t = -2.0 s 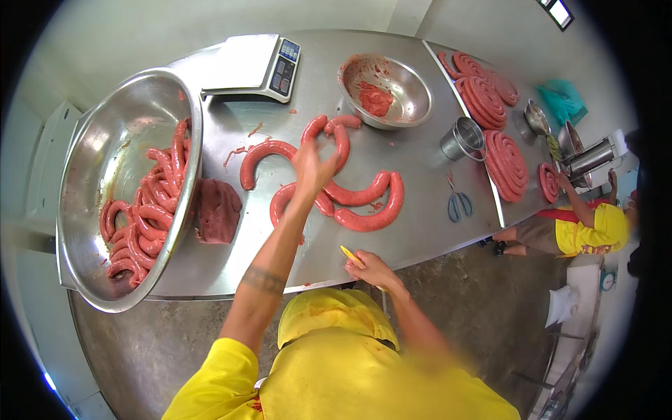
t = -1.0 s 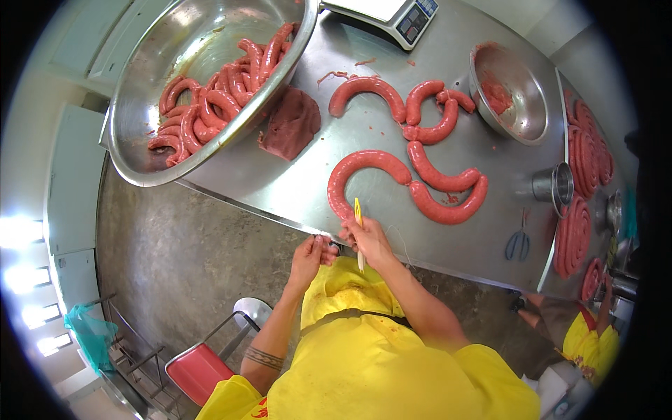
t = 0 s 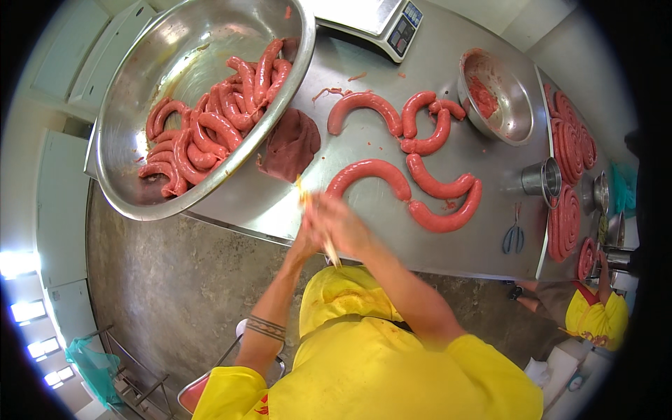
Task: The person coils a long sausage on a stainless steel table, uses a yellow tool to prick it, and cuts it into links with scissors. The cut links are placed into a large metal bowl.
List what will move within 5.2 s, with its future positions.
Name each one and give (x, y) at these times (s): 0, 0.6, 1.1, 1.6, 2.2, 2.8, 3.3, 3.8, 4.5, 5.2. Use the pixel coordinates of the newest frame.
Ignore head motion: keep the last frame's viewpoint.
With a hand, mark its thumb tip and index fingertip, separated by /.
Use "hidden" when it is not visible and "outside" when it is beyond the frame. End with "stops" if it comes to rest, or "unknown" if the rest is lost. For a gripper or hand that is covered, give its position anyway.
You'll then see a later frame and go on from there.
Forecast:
yellow needle tool with string: (318, 226) (472, 163) (330, 198) (437, 156) (363, 191) (561, 160) (392, 209) (385, 210) (313, 194) (526, 243)
left hand: (320, 209)/(329, 212) (345, 218)/(347, 227) (315, 217)/(315, 209) (335, 217)/(332, 221) (317, 214)/(316, 208) (330, 212)/(330, 216) (324, 208)/(323, 205) (340, 210)/(341, 215) (314, 207)/(315, 201) (330, 205)/(333, 206)
right hand: (316, 208)/(309, 209) (473, 148)/(459, 144) (328, 211)/(320, 200) (460, 132)/(446, 145) (358, 198)/(353, 187) (561, 148)/(552, 139) (392, 219)/(392, 200) (392, 204)/(388, 198) (326, 198)/(314, 190) (524, 233)/(519, 235)

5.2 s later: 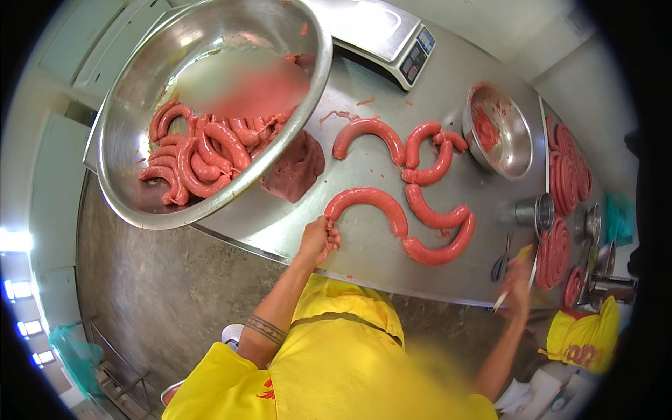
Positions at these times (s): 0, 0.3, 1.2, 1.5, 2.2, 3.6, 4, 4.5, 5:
yellow needle tool with string: (513, 275) (357, 212) (536, 289) (504, 283) (484, 172) stops
blue-handled scissors: (501, 265) (501, 265) (501, 265) (501, 265) (494, 264) (389, 271) (357, 264) (360, 265) (339, 257)
chain of red sausage links: (406, 191) (407, 192) (395, 189) (387, 189) (393, 191) (355, 218) (355, 223) stops
left hand: (328, 226)/(331, 228) (313, 225)/(314, 220) (306, 221)/(301, 223) (269, 217)/(269, 219) (312, 183)/(300, 178) (323, 210)/(320, 197) (316, 231)/(299, 222) (326, 245)/(308, 240) (315, 249)/(299, 245)
right hand: (513, 265)/(508, 266) (358, 229)/(352, 213) (538, 276)/(532, 279) (504, 271)/(501, 274) (493, 267)/(503, 266) (406, 272)/(372, 286) (361, 256)/(348, 283) (364, 262)/(361, 283) (339, 260)/(343, 275)

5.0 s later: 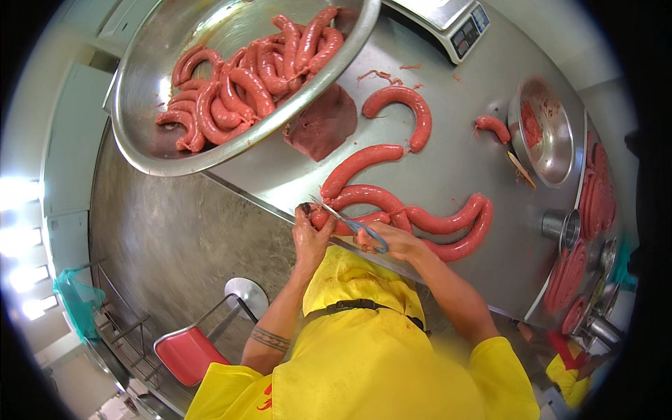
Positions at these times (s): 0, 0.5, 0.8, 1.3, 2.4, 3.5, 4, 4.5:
blue-handled scissors: (357, 229) (475, 239) (488, 252) (474, 229) (496, 225) (524, 271) (524, 271) hidden
chain of red sausage links: (380, 197) (375, 201) (392, 205) (398, 184) (391, 173) (369, 180) (391, 190) (140, 34)
short string of red sausage links: hidden hidden hidden (503, 230) (503, 230) (464, 234) (461, 258) outside
left hand: (333, 215)/(316, 208) (386, 209)/(378, 189) (462, 219)/(466, 195) (455, 169)/(447, 176) (440, 141)/(438, 142) (391, 184)/(392, 156) (425, 200)/(428, 160) outside
right hand: (356, 232)/(358, 248) (442, 244)/(448, 240) (474, 250)/(470, 246) (471, 232)/(442, 231) (491, 223)/(470, 227) (398, 235)/(401, 234) (469, 206)/(471, 211) unknown

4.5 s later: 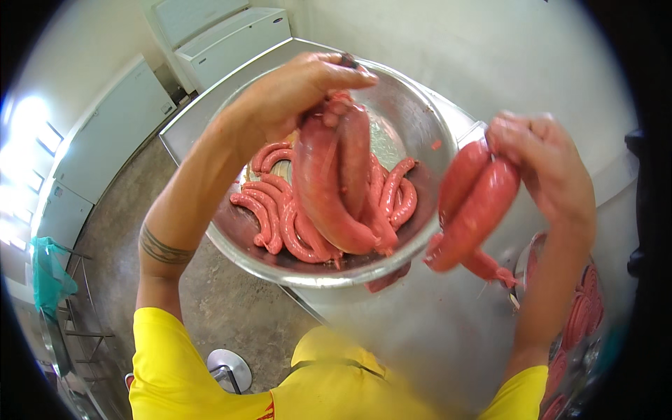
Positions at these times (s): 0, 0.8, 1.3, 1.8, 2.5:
chain of red sausage links: (336, 178) (300, 138) (306, 141) (315, 141) (303, 142)
short string of red sausage links: (472, 208) (329, 125) (339, 137) (356, 148) (356, 138)
left hand: (379, 80)/(367, 85) (311, 164)/(314, 153) (314, 156)/(298, 140) (341, 138)/(337, 124) (319, 133)/(307, 127)
right hand: (492, 127)/(499, 155) (338, 151)/(342, 152) (336, 172)/(338, 152) (375, 158)/(377, 156) (370, 149)/(377, 139)

